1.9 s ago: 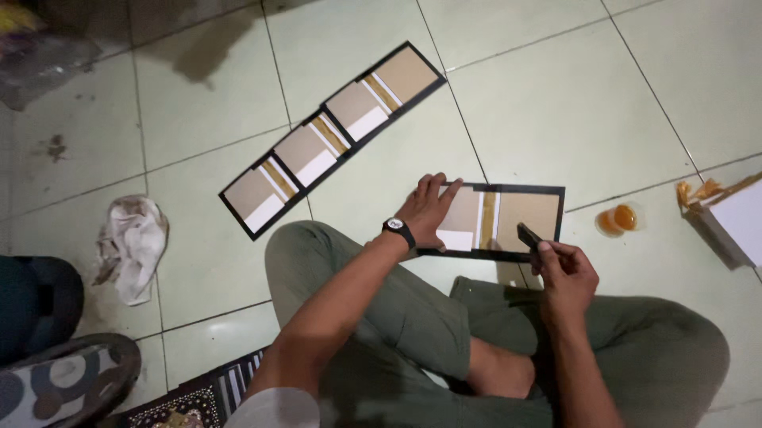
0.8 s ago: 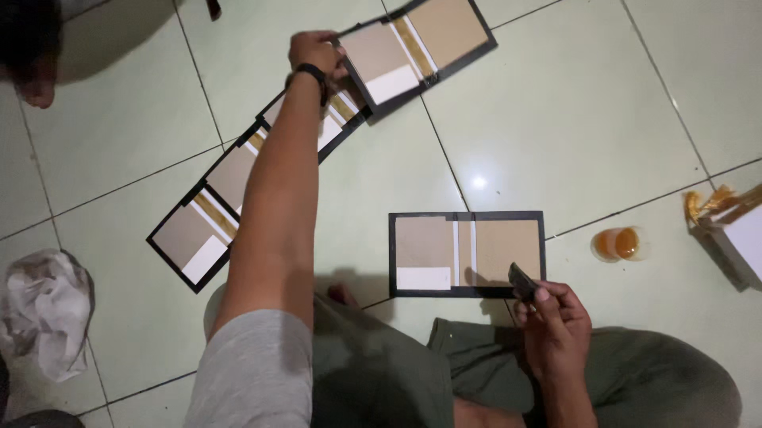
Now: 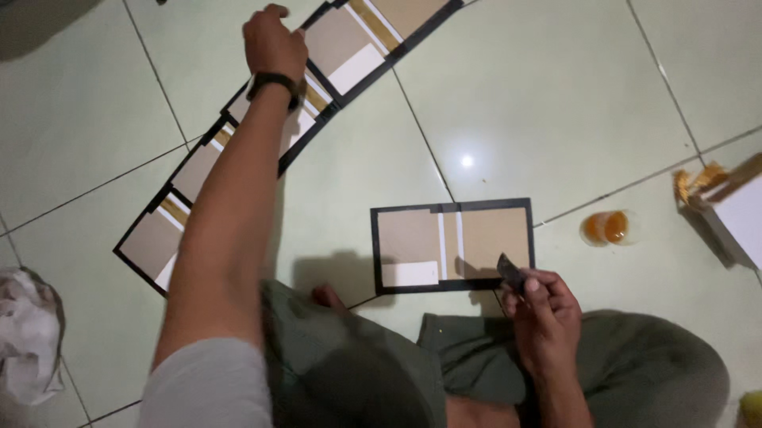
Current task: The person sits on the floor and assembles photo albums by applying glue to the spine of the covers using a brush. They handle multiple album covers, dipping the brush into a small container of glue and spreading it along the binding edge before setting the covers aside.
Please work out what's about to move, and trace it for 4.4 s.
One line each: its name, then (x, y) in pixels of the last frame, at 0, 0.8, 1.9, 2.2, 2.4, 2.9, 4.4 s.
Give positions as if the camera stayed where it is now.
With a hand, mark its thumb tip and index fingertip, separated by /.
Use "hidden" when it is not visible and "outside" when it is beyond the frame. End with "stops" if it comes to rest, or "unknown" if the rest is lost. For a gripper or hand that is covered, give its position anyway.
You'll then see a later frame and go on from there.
black glue brush: (512, 273) (654, 229) (691, 237) (656, 231) (654, 228) (658, 237) outside
left hand: (295, 31)/(286, 13) (411, 291)/(413, 208) (410, 286)/(413, 205) stops
right hand: (532, 283)/(526, 277) (654, 227)/(663, 219) (724, 240)/(731, 233) (670, 236)/(677, 220) (660, 237)/(669, 221) (666, 249)/(685, 228) outside

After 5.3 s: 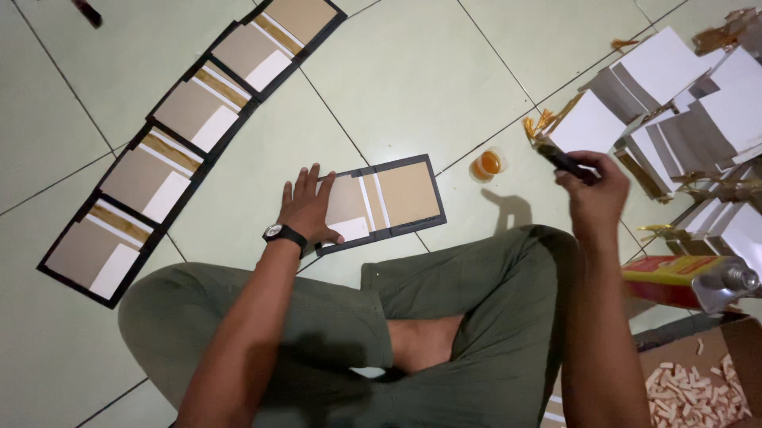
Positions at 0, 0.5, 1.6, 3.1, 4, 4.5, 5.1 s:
black glue brush: (563, 162) (543, 175) hidden (371, 180) (382, 203) (378, 191) (374, 181)
left hand: (340, 245)/(331, 174) (342, 243)/(332, 175) (341, 243)/(331, 172) (331, 199)/(337, 184) stops
right hand: (554, 175)/(569, 156) (549, 187)/(554, 169) unknown

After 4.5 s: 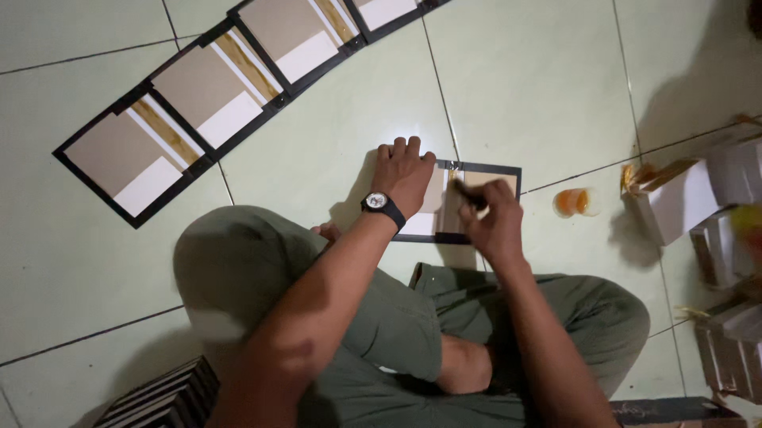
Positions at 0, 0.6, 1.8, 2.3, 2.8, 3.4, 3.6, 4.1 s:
black glue brush: (468, 194) (466, 182) (467, 198) (465, 202) (458, 242) (614, 206) (609, 207) (599, 208)
right hand: (462, 204)/(467, 195) (463, 193)/(467, 182) (464, 211)/(467, 200) (463, 216)/(464, 207) (454, 255)/(457, 244) (617, 212)/(633, 205) (620, 208)/(634, 203) (613, 206)/(622, 204)

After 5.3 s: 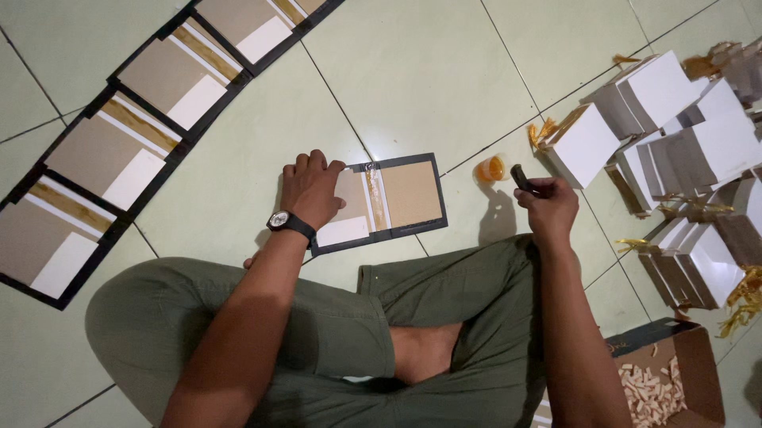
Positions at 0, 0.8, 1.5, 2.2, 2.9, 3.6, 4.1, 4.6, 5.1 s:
black glue brush: (523, 181) (540, 175) (596, 170) (388, 207) (385, 210) (388, 222) (394, 239) (392, 228) (393, 245)
right hand: (516, 192)/(534, 183) (539, 189)/(550, 176) (592, 184)/(613, 175) (395, 211)/(394, 201) (386, 217)/(389, 211) (391, 229)/(394, 226) (396, 246)/(400, 243) (393, 236)/(398, 233) (393, 251)/(396, 247)

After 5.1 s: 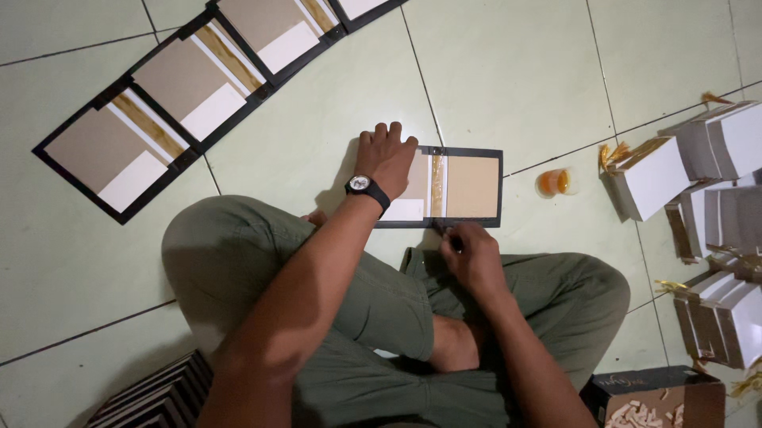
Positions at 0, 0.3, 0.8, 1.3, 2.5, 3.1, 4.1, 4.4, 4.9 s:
black glue brush: (446, 233) (448, 225) (447, 188) (453, 192) (454, 187) (450, 173) (452, 164) (449, 171) (446, 228)
right hand: (444, 239)/(448, 236) (449, 233)/(452, 230) (452, 195)/(451, 188) (456, 199)/(455, 193) (452, 190)/(454, 187) (454, 183)/(454, 178) (455, 169)/(456, 163) (448, 180)/(453, 172) (444, 234)/(448, 233)

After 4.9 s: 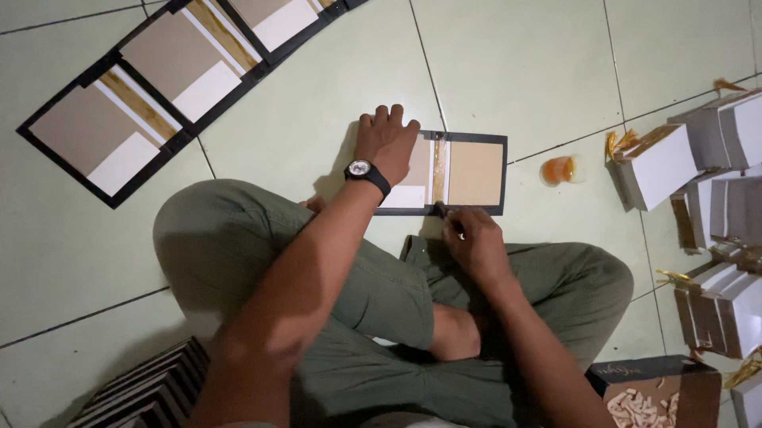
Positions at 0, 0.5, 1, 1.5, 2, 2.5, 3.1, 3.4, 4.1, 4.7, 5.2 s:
black glue brush: (448, 215) (448, 221) (448, 219) (473, 217) (620, 172) (582, 172) (646, 185) (669, 183) (705, 206) (442, 209) (441, 207)
left hand: (397, 156)/(410, 132) (397, 158)/(409, 133) (399, 160)/(410, 131) (398, 161)/(410, 133) (401, 164)/(406, 134) (403, 165)/(411, 129) (405, 166)/(414, 113) stops
right hand: (446, 222)/(449, 221) (446, 226)/(450, 228) (445, 225)/(450, 228) (489, 216)/(486, 215) (637, 167)/(639, 171) (597, 160)/(596, 172) (670, 189)/(658, 189) (684, 195)/(684, 187) (698, 225)/(732, 215) (455, 212)/(446, 199) (457, 214)/(448, 198)

